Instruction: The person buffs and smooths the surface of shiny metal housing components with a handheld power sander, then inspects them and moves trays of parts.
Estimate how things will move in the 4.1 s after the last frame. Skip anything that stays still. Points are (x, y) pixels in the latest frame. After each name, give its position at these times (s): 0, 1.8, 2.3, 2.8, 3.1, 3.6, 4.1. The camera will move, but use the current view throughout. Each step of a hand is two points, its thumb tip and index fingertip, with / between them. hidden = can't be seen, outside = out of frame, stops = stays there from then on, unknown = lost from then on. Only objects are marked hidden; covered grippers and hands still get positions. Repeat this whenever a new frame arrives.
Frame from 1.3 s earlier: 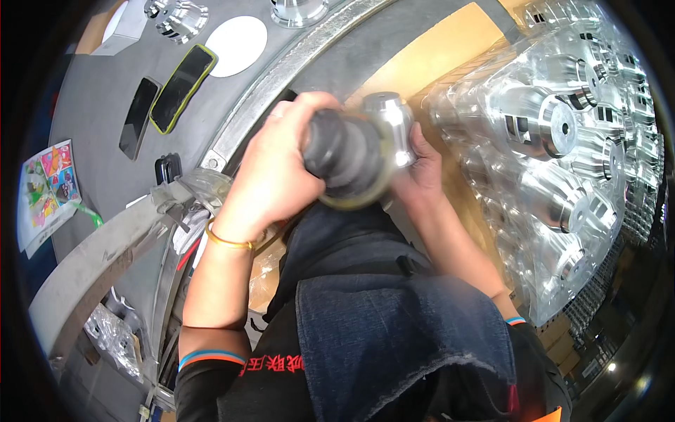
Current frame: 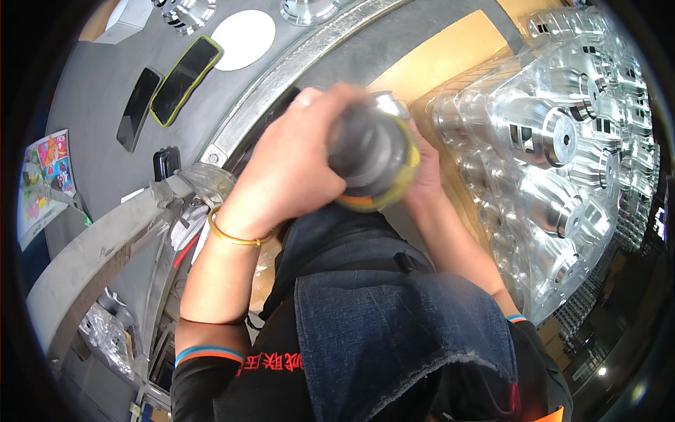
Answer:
handheld power sander: (369, 153) (349, 140) (346, 134) (342, 137) (343, 139) (349, 137) (366, 142)
shiny metal housing: (390, 111) (399, 130) (399, 126) (397, 127) (399, 127) (401, 127) (405, 124)
left hand: (322, 167)/(358, 102) (318, 158)/(333, 105) (320, 154)/(333, 103) (316, 163)/(331, 116) (315, 162)/(328, 113) (319, 160)/(335, 112) (337, 166)/(367, 122)
right hand: (413, 119)/(379, 109) (418, 112)/(393, 106) (419, 111)/(394, 103) (422, 111)/(397, 100) stops

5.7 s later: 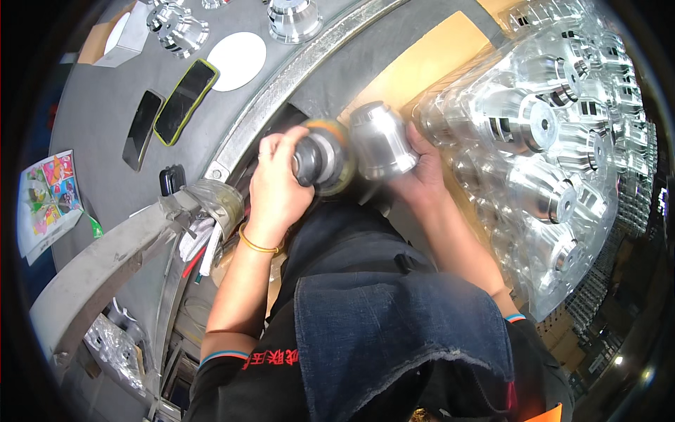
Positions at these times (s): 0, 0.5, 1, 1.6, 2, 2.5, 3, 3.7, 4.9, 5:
handheld power sander: (321, 159) (359, 69) (397, 43) hidden hidden hidden (405, 41) stops
shiny metal housing: (381, 140) (464, 151) (526, 184) (497, 162) (494, 157) (494, 157) (501, 162) (507, 146) (644, 213) (642, 195)
left hand: (302, 180)/(303, 133) (349, 82)/(360, 29) (435, 70)/outside (507, 255)/(465, 35) (507, 248)/(459, 49) (495, 236)/(462, 54) (486, 229)/(451, 73) (485, 241)/(461, 23) (638, 231)/(661, 169) (635, 206)/(652, 166)
right hand: (411, 120)/(381, 115) (523, 129)/(478, 100) (579, 174)/(555, 134) (578, 177)/(522, 122) (568, 170)/(522, 119) (569, 163)/(529, 118) (579, 141)/(550, 125) (555, 251)/(538, 180) (536, 321)/(548, 307) (538, 328)/(550, 315)

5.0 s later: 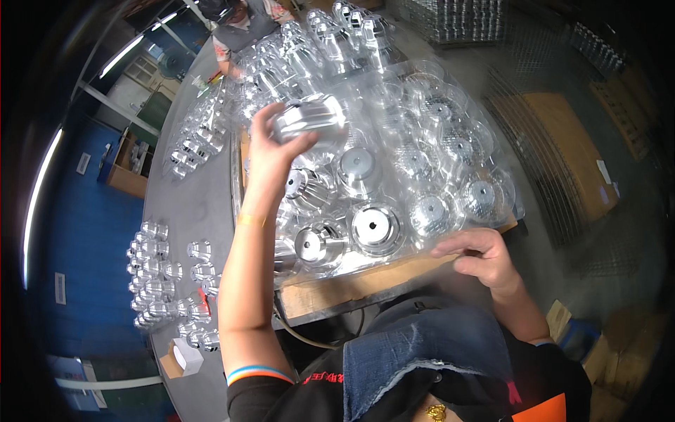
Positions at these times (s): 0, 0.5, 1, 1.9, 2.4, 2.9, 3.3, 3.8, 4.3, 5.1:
shiny metal housing: (308, 120) (350, 107) (343, 125) (343, 125) (343, 125) (343, 125) (343, 125) (343, 125) (344, 127) (302, 133)
clear plastic tray of metal housings: (385, 174) (385, 174) (367, 174) (364, 177) (363, 178) (361, 174) (360, 173) (363, 176) (377, 172) (352, 160)
left hand: (315, 136)/(284, 105) (367, 123)/(338, 92) (252, 202)/(248, 204) (245, 210)/(253, 210) (246, 207)/(249, 207) (247, 208)/(251, 207) (249, 207)/(252, 206) (245, 214)/(255, 211) (265, 215)/(262, 204) (239, 245)/(230, 229)
right hand: (453, 269)/(440, 251) (533, 198)/(522, 186) (498, 166)/(499, 143) (489, 180)/(488, 151) (491, 181)/(488, 151) (491, 183)/(488, 153) (489, 181)/(486, 153) (491, 184)/(488, 154) (509, 167)/(508, 147) (520, 90)/(509, 63)

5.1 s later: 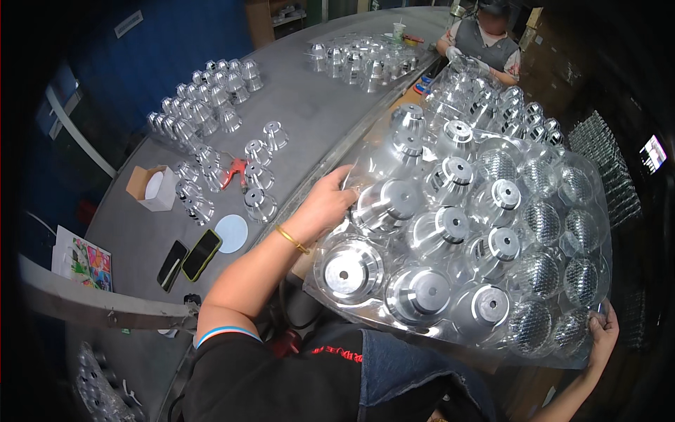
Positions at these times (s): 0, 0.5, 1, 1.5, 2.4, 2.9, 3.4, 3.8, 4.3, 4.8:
shiny metal housing: (502, 200) (420, 110) (314, 83) (327, 76) (347, 108) (323, 112) (301, 102) (288, 103) hidden hidden
clear plastic tray of metal housings: (469, 232) (400, 156) (315, 106) (327, 96) (346, 120) (323, 124) (299, 122) (292, 121) (293, 126) (271, 116)
left hand: (358, 194)/(360, 172) (264, 139)/(268, 121) (214, 122)/(215, 110) (246, 116)/(246, 107) (280, 134)/(277, 127) (254, 132)/(249, 123) (229, 134)/(223, 125) (225, 137)/(218, 130) (232, 133)/(226, 128) (241, 115)/(243, 119)
right hand: (593, 319)/(602, 298) (577, 218)/(582, 196) (459, 107)/(465, 91) (459, 78)/(459, 62) (448, 84)/(444, 75) (422, 104)/(420, 101) (398, 97)/(398, 96) (372, 95)/(373, 89) (269, 173)/(255, 138) (272, 141)/(259, 125)

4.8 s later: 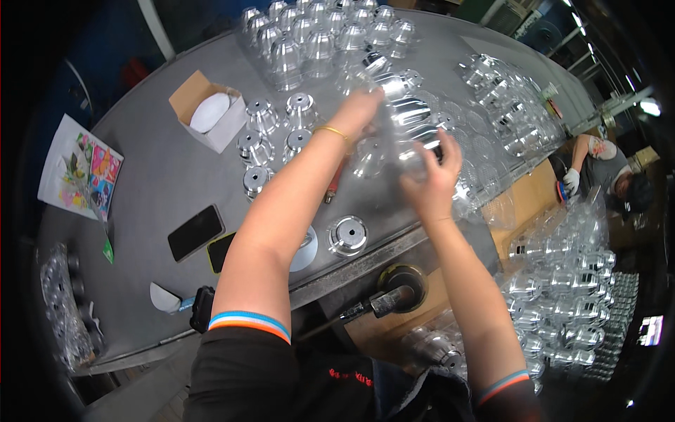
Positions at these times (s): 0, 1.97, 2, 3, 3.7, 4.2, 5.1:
clear plastic tray of metal housings: (427, 137) (417, 155) (418, 154) (428, 146) (423, 149) stops
shiny metal housing: (348, 234) (348, 234) (348, 234) (348, 234) (306, 194) (296, 186) (296, 186)
shiny metal housing: (304, 238) (304, 238) (304, 238) (304, 238) (294, 241) (288, 243) (334, 210)
shiny metal housing: hidden (261, 114) (261, 114) (302, 100) stops
left hand: (381, 95)/(376, 98) (343, 89)/(336, 64) (341, 86)/(335, 62) (324, 109)/(307, 82) (305, 192)/(304, 164) (346, 241)/(349, 210) (343, 223)/(337, 186)
right hand: (410, 173)/(411, 144) (418, 215)/(418, 186) (416, 214)/(415, 186) (385, 214)/(371, 200) (462, 334)/(465, 310) (487, 395)/(501, 378) (478, 398)/(489, 385)

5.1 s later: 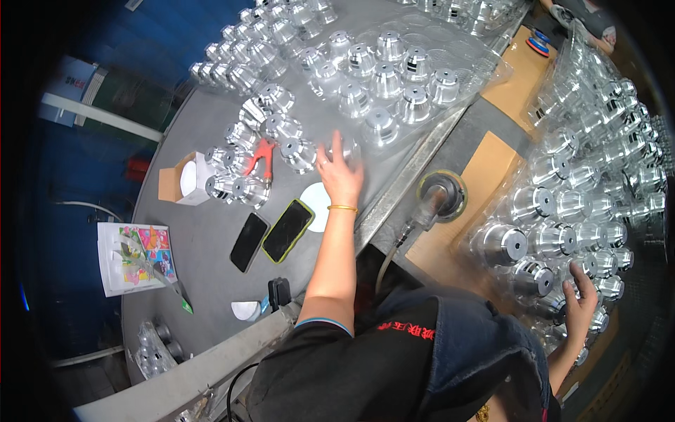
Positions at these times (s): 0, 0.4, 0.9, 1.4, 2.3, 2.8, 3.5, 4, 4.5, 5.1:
shiny metal housing: (502, 244) (502, 244) (502, 244) (513, 247) (530, 255) (526, 257) (529, 277) (521, 279) (515, 279) (512, 274)
shiny metal housing: (342, 154) (320, 150) stops
left hand: (361, 164)/(336, 135) (325, 163)/(302, 134) (476, 210)/(477, 168) (516, 276)/(527, 220) (534, 249)/(537, 211) (510, 225)/(537, 212) (532, 262)/(544, 228) (515, 252)/(531, 229) (512, 259)/(525, 229) (507, 255)/(521, 229)
right hand: (567, 285)/(574, 267) (568, 306)/(577, 289) (566, 323)/(576, 310) (559, 306)/(557, 288) (539, 304)/(550, 280) (516, 310)/(530, 290) (562, 305)/(548, 276) (546, 323)/(539, 288) (521, 330)/(522, 295) (502, 325)/(506, 305)

